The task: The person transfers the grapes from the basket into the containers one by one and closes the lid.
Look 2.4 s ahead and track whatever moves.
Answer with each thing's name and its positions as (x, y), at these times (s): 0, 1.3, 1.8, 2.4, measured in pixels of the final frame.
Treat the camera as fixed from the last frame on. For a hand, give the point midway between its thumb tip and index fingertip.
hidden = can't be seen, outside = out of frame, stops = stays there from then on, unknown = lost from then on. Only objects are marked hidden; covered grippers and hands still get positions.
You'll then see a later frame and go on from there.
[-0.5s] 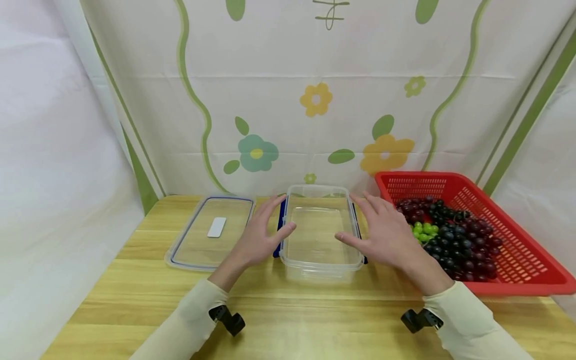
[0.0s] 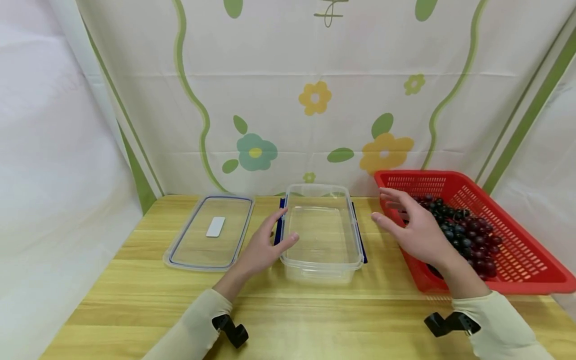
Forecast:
right hand: (377, 202) (419, 183) (411, 196) (405, 208)

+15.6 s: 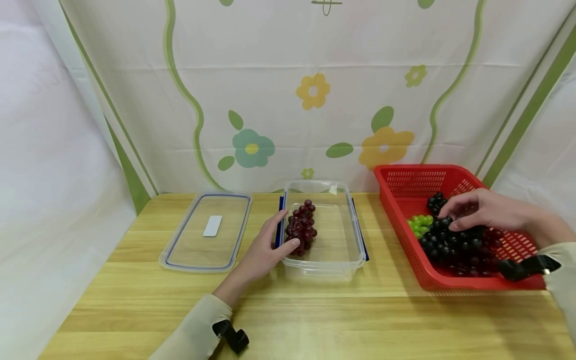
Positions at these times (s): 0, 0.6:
large black grape bunch: (445, 239) (438, 214)
right hand: (449, 223) (447, 196)

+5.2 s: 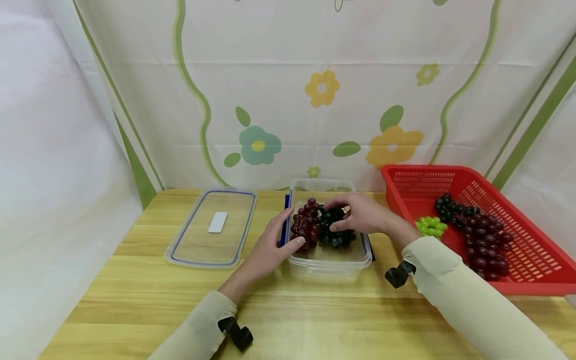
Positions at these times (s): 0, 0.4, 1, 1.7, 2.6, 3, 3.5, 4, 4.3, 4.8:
green grape bunch: (431, 227) (431, 227) (431, 227) (431, 227) (431, 227) (430, 230) (429, 230) (430, 227) (430, 224) (429, 212)
right hand: (328, 219) (334, 207) (407, 177) (443, 203) (434, 228) (430, 230) (431, 230) (433, 224) (435, 218) (438, 205)

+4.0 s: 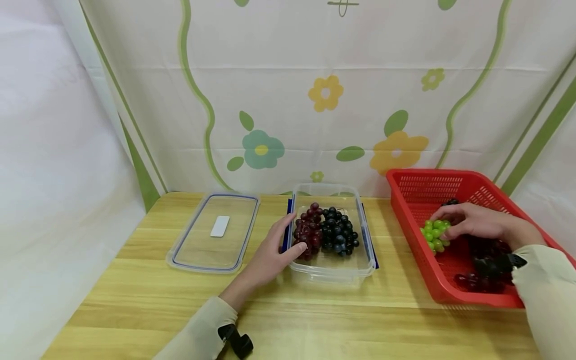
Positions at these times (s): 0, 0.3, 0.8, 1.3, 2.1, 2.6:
green grape bunch: (436, 234) (436, 231) (435, 218) (438, 206) (445, 178) (406, 167)
right hand: (439, 231) (441, 225) (444, 211) (450, 200) (458, 174) (415, 162)

